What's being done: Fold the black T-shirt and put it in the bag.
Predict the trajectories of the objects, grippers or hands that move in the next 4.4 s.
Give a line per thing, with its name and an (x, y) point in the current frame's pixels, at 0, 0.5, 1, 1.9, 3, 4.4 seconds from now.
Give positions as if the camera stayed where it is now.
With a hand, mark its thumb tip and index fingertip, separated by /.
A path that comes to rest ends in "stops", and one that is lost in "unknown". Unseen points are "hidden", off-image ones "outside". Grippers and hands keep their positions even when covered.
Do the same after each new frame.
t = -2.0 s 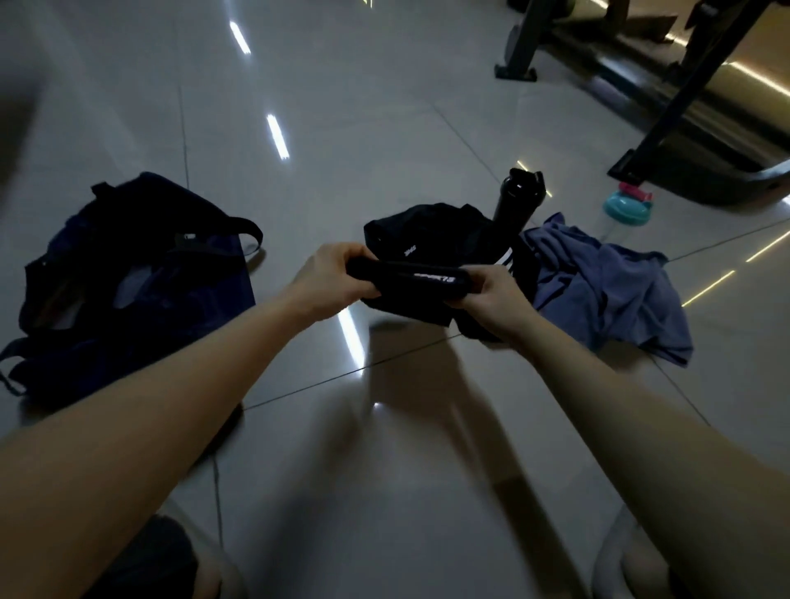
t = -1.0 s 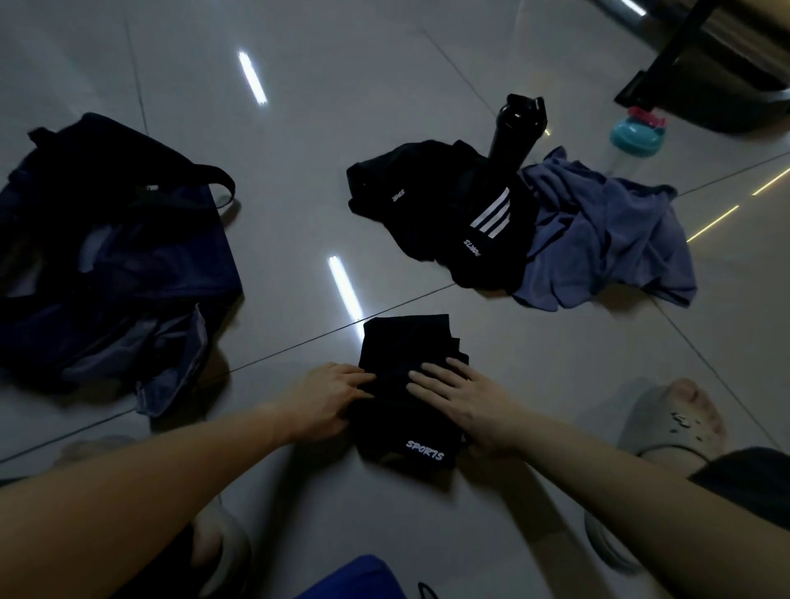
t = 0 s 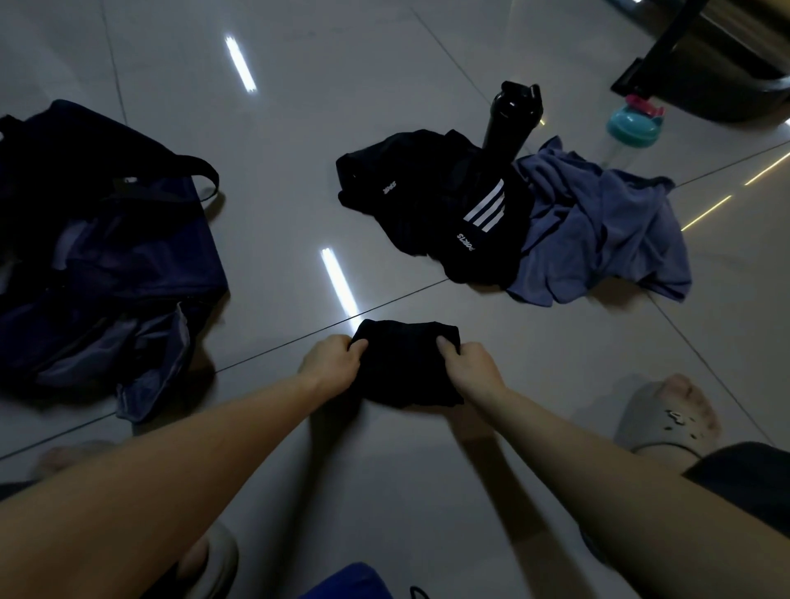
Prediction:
black T-shirt with SPORTS print: (406, 363) (412, 369) (395, 369) (358, 317) (191, 209) (297, 257)
navy duffel bag: (99, 257) (99, 257) (99, 257) (99, 257) (121, 285) (284, 358)
left hand: (361, 338)/(354, 363) (411, 406)/(398, 336) (384, 364)/(372, 327) (364, 307)/(375, 287) (105, 242)/(50, 221) (289, 380)/(276, 402)
right hand: (440, 336)/(450, 368) (432, 346)/(452, 365) (414, 371)/(421, 339) (363, 281)/(364, 271) (193, 185)/(198, 171) (277, 242)/(289, 225)

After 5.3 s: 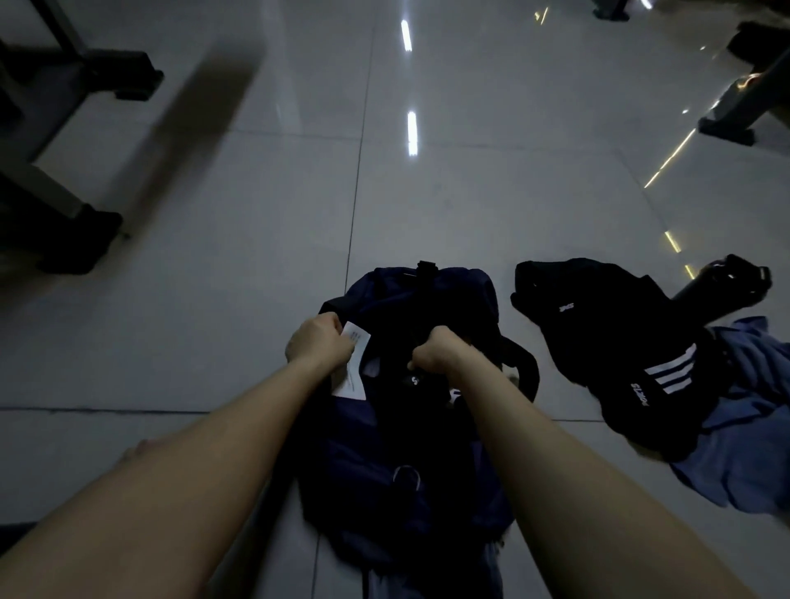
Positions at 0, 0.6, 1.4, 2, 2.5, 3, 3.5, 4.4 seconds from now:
black T-shirt with SPORTS print: (413, 364) (400, 352) (393, 346) (387, 347) (381, 356) (386, 348) hidden hidden
navy duffel bag: (407, 420) (400, 411) (395, 408) (395, 407) (392, 408) (397, 405) (395, 402) (405, 392)
left hand: (340, 339)/(337, 340) (348, 330)/(341, 332) (341, 329)/(334, 331) (343, 329)/(334, 333) (340, 333)/(333, 336) (341, 337)/(333, 342) (348, 339)/(326, 335) (363, 324)/(332, 309)
right hand: (405, 363)/(423, 355) (421, 312)/(432, 297) (397, 364)/(417, 326) (399, 352)/(401, 323) (388, 370)/(395, 333) (375, 342)/(391, 313) (359, 309)/(372, 312) (443, 300)/(442, 265)

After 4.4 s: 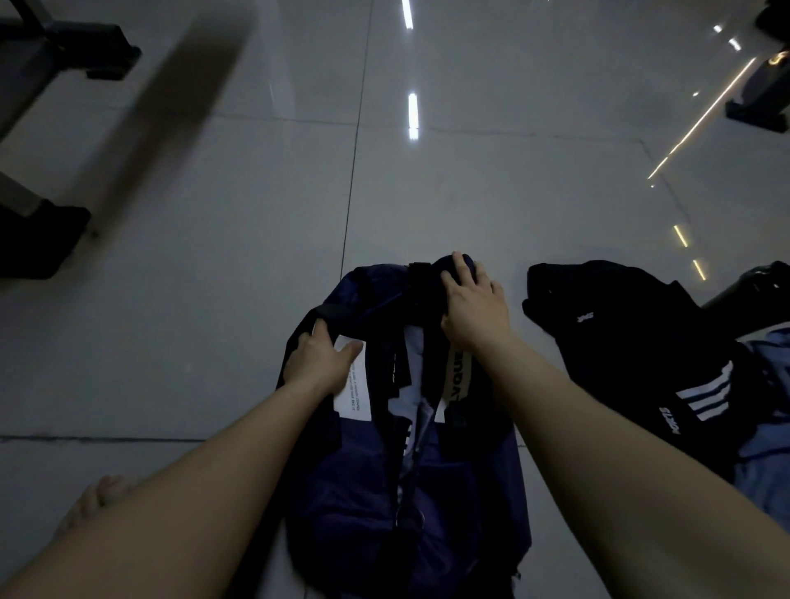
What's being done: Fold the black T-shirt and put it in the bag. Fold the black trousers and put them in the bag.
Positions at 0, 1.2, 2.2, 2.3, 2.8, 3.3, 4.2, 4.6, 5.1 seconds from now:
navy duffel bag: (405, 422) (402, 411) (383, 398) (380, 392) (382, 396) (380, 393) (381, 376) (383, 338) (383, 338)
left hand: (358, 339)/(323, 321) (418, 342)/(340, 317) (368, 342)/(323, 316) (369, 333)/(322, 308) (372, 327)/(321, 285) (377, 334)/(316, 274) (552, 338)/(533, 318) (608, 424)/(613, 370) (634, 446)/(616, 393)
right hand: (448, 312)/(447, 271) (486, 347)/(488, 343) (476, 322)/(472, 315) (473, 312)/(469, 305) (461, 319)/(459, 314) (465, 313)/(463, 308) (604, 373)/(610, 377) (650, 442)/(691, 402) (703, 441)/(710, 444)

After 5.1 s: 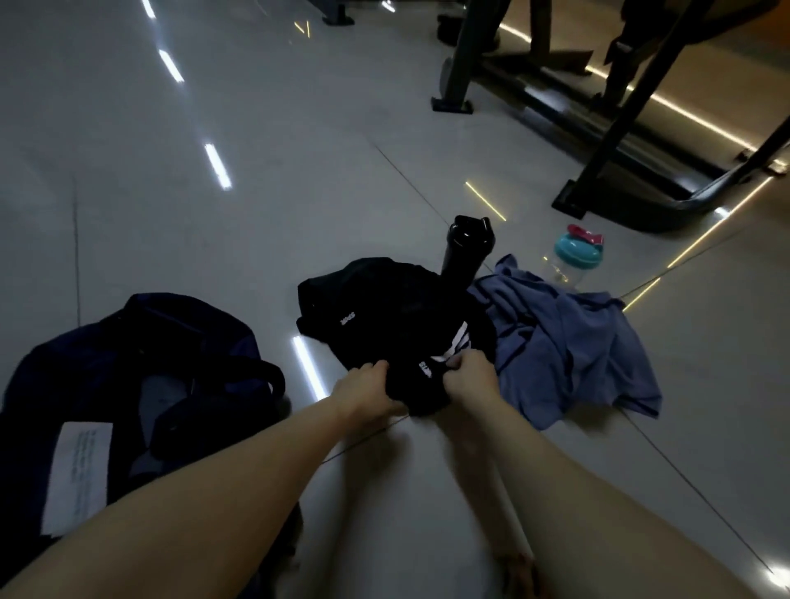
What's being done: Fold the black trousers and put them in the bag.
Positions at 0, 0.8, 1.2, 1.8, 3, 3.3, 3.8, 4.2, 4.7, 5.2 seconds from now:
black trousers with white stripes: (432, 348) (323, 255) (241, 366) (369, 226) (378, 280) (390, 249) (386, 257) (390, 312) (442, 301) (445, 289)
left hand: (410, 410)/(392, 369) outside (257, 42)/(289, 27) outside/(123, 19) (129, 15)/(134, 24) (143, 2)/outside (176, 70)/(196, 65) (117, 103)/(194, 140) (222, 180)/(244, 204) (284, 97)/(286, 113)
right hand: (453, 379)/(451, 380) outside outside outside outside (627, 18)/outside (638, 34)/(612, 42) outside/(592, 29) outside/(662, 59) (690, 55)/(680, 98)

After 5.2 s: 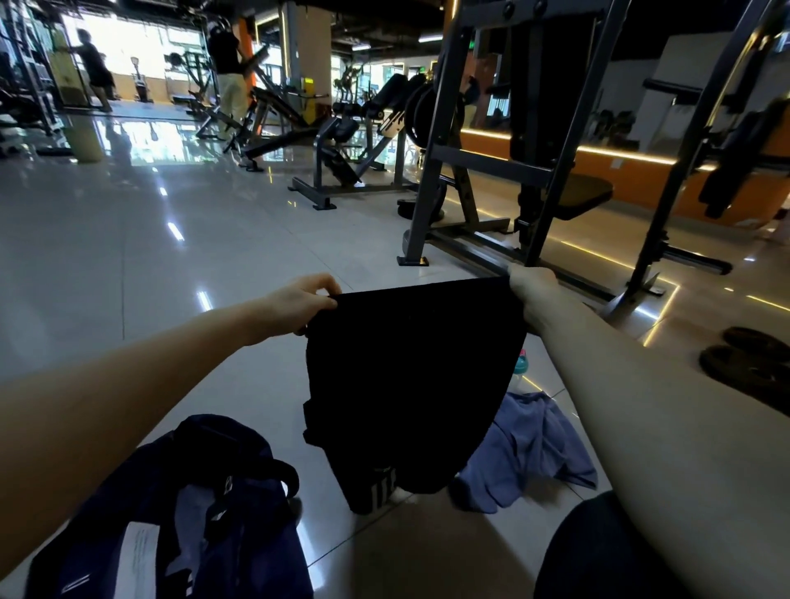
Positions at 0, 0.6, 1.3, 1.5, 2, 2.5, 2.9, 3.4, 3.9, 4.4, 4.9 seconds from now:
black trousers with white stripes: (411, 385) (425, 397) (366, 369) (362, 373) (366, 379) (377, 394) (369, 340) (381, 425) (379, 570) (395, 580) (390, 528)
left hand: (331, 302)/(333, 308) (342, 328)/(331, 329) (278, 282)/(271, 278) (276, 280)/(266, 276) (279, 296)/(278, 290) (299, 301)/(299, 293) (293, 261)/(293, 252) (293, 393)/(298, 386) (288, 571)/(293, 552) outside (322, 475)/(322, 472)
right hand: (505, 269)/(514, 282) (505, 276)/(513, 290) (456, 270)/(446, 273) (457, 274)/(464, 269) (465, 289)/(457, 283) (482, 305)/(474, 299) (466, 272)/(461, 264) (474, 393)/(470, 387) (515, 575)/(508, 571) (513, 592)/outside (462, 471)/(452, 464)

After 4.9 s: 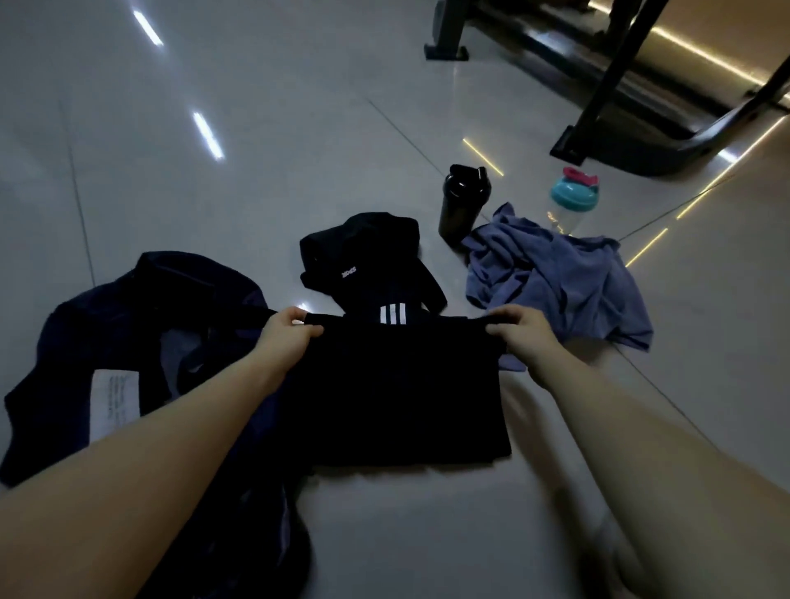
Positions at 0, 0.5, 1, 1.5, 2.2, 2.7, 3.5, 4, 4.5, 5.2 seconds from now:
black trousers with white stripes: (401, 389) (405, 374) (398, 379) (401, 387) (414, 447) (436, 497) (433, 482) (431, 476) (400, 434) (439, 440)
left hand: (319, 330)/(319, 325) (323, 309)/(309, 293) (379, 409)/(361, 362) (345, 440)/(357, 422) (352, 475)/(367, 476) (366, 450)/(367, 415) (365, 414)/(364, 410) (379, 464)/(349, 447) (335, 392)/(327, 392) (461, 446)/(461, 414)
right hand: (494, 332)/(483, 324) (479, 300)/(483, 291) (430, 424)/(440, 383) (483, 478)/(473, 455) (495, 475)/(508, 476) (494, 452)/(488, 431) (499, 412)/(500, 403) (431, 463)/(438, 462) (411, 517)/(401, 455) (455, 389)/(459, 386)

